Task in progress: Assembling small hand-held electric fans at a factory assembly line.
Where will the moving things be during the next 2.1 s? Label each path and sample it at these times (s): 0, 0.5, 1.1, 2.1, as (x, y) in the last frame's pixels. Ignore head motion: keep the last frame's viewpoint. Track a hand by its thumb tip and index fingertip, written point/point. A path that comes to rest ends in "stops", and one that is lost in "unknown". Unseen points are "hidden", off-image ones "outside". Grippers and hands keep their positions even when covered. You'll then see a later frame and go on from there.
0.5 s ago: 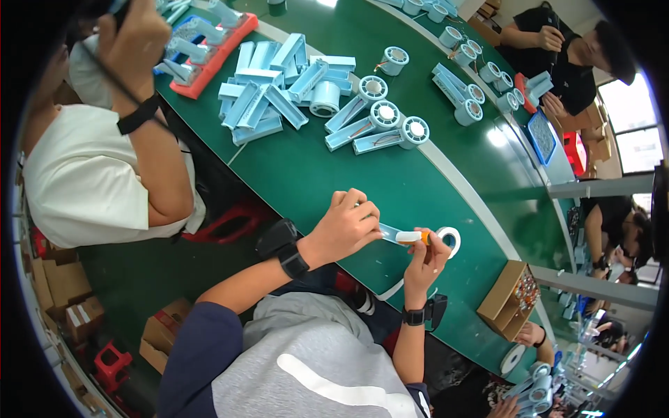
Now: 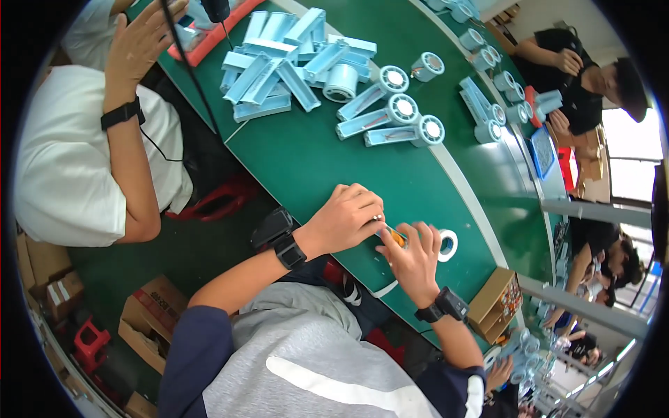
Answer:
light blue fan body: (385, 229) (387, 230) (399, 227) (491, 181)
orange battery: (397, 238) (397, 237) (421, 225) (503, 178)
cardboard box of batteries: (495, 304) (495, 304) (495, 304) (481, 319)
left hand: (378, 228)/(374, 222) (375, 229)/(374, 218) (390, 206)/(392, 197) (443, 334)/(448, 327)
right hand: (384, 243)/(386, 229) (393, 240)/(397, 230) (501, 309)/(501, 308) (450, 350)/(447, 345)

